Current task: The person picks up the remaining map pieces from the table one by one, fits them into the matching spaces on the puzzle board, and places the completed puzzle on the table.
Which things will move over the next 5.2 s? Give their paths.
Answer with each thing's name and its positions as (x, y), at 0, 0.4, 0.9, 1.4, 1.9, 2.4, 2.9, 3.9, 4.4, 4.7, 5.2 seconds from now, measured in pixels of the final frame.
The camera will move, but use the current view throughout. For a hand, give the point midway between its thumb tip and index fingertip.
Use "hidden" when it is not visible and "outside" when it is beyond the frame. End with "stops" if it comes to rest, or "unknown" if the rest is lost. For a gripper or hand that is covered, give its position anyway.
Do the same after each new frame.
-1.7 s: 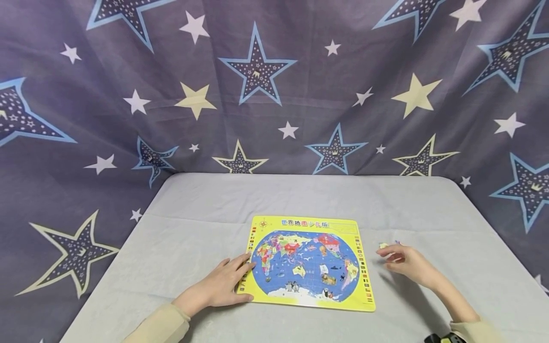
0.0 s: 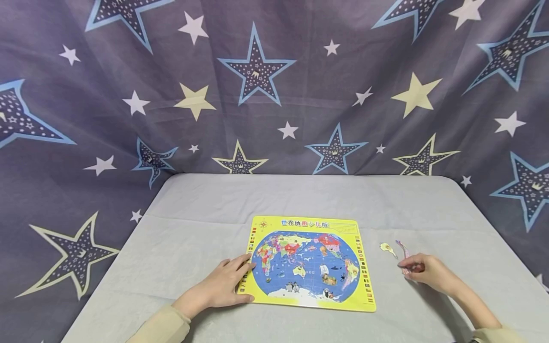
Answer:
small pink map piece: (405, 272) (405, 271) (405, 271) (405, 271) (402, 268) (390, 264) (378, 262) (361, 261) (354, 261) (351, 263) (350, 263)
right hand: (395, 270) (395, 270) (395, 271) (395, 271) (391, 267) (380, 262) (368, 259) (352, 259) (347, 260) stops

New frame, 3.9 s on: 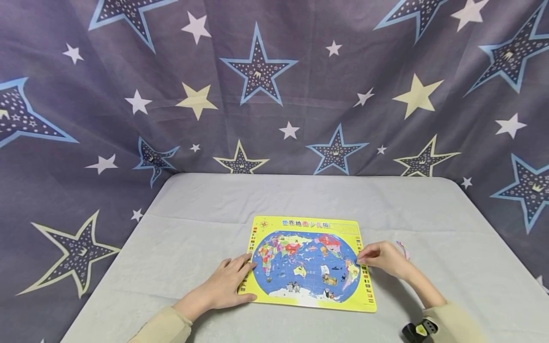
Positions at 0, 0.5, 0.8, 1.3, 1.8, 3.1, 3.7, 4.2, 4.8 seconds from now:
small pink map piece: (362, 261) (355, 262) (352, 263) stops

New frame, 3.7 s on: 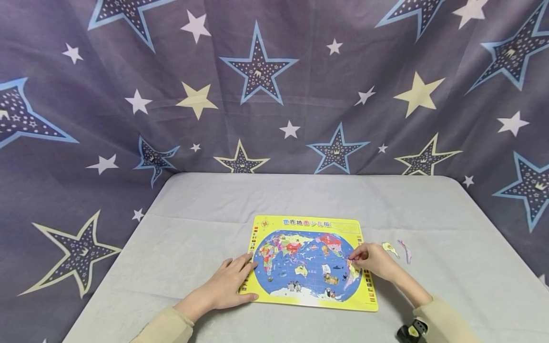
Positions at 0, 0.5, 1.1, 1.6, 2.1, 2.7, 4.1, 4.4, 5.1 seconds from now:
right hand: (344, 260) (344, 259) (351, 255) (362, 251) (374, 248) (388, 247) (395, 248) stops

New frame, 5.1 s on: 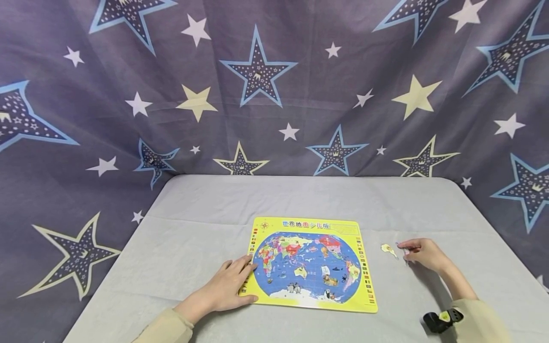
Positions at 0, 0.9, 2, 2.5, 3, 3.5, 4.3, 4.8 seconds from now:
long thin purple map piece: (404, 252) (405, 252) (403, 259) (394, 259) (385, 260) (375, 262) (361, 270) (355, 272)
right hand: (394, 251) (396, 251) (395, 255) (387, 254) (375, 253) (364, 256) (354, 261) (347, 263)

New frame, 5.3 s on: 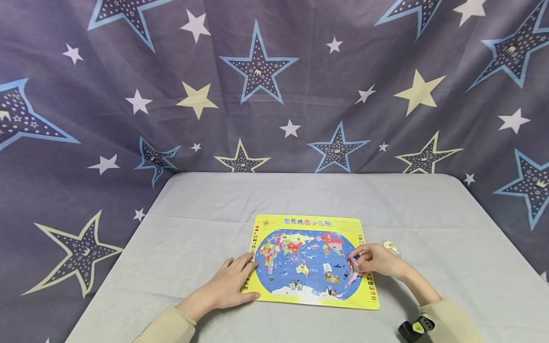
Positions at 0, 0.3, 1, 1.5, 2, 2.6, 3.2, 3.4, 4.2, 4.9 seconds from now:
right hand: (346, 262) (345, 263) (344, 267) (342, 268) (342, 268) (342, 271) (342, 271) (342, 270) (346, 262) (364, 251)

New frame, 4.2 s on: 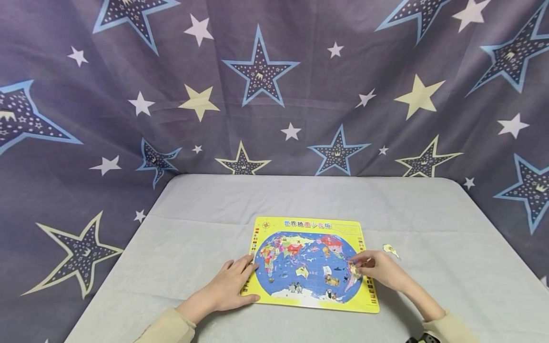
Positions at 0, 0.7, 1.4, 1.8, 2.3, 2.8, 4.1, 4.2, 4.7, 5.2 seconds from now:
right hand: (346, 265) (364, 254) (376, 247) stops

